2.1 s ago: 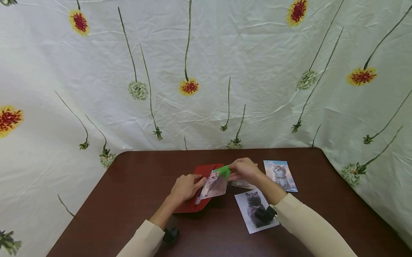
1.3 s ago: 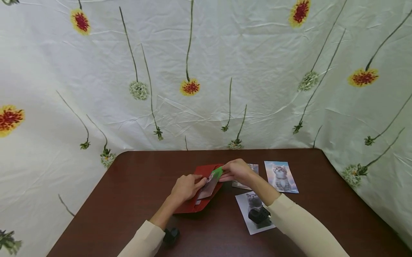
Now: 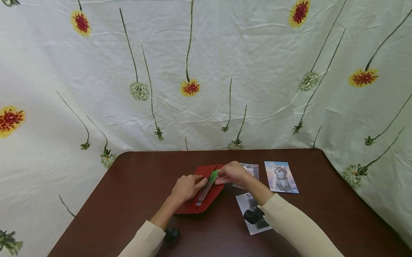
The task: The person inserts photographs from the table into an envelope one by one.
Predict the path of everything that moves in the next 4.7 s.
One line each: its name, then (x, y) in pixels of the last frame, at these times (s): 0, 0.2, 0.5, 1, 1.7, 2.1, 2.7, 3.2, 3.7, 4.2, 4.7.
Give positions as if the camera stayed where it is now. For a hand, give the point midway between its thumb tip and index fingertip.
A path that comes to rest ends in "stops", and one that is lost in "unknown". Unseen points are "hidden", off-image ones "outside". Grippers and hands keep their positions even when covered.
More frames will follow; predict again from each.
right hand: (209, 173) (208, 175) (206, 176) (206, 176) (204, 177) (203, 177) (202, 177) (207, 174) (222, 166) (239, 160) (259, 154)

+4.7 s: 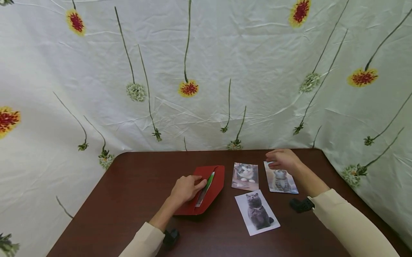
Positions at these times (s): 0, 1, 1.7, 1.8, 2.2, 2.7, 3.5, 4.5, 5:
right hand: (259, 155) (279, 157) (281, 161) stops

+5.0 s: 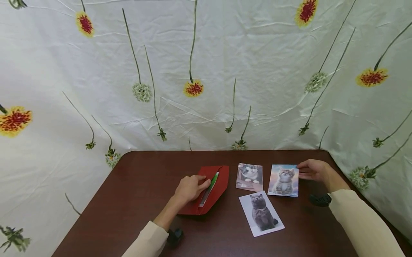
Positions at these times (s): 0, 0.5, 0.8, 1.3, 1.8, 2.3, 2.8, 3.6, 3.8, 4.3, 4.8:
kitten photo with pastel blue background: (286, 179) (288, 177) (288, 175) (274, 174) (258, 177) (244, 179) (230, 183) (220, 188) (218, 187) (215, 186) (212, 187)

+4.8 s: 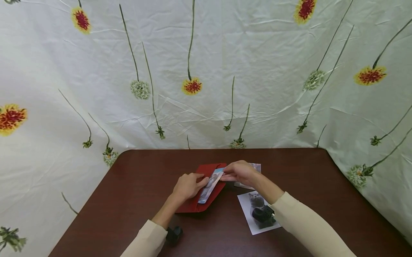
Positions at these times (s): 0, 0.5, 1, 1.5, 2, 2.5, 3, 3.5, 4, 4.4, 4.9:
right hand: (215, 170) (211, 172) (209, 174) (207, 176) (206, 177) (205, 177) (206, 177) (210, 174) (219, 169) (231, 168) (242, 169)

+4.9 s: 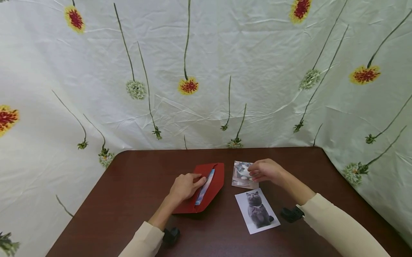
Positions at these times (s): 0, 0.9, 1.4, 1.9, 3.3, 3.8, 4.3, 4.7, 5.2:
dark gray cat photo with white background: (257, 211) (257, 211) (257, 211) (257, 211) (258, 207) (256, 205) (255, 204) (255, 200) (249, 191)
right hand: (240, 169) (252, 182) (252, 185) (252, 188) (254, 186) (251, 183) (250, 184) (250, 181) (247, 172)

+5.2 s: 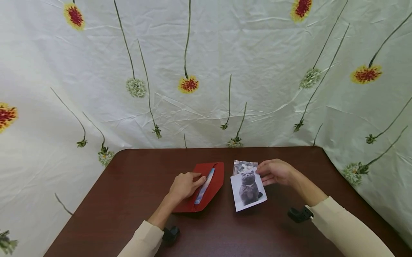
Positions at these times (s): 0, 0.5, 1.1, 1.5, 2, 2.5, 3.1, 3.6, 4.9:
dark gray cat photo with white background: (248, 191) (236, 179) (225, 182) (220, 184) (213, 183) (209, 183) (208, 185) (206, 185) (204, 187)
right hand: (247, 171) (241, 165) (231, 169) (225, 171) (218, 169) (214, 169) (210, 172) (207, 173) (203, 174)

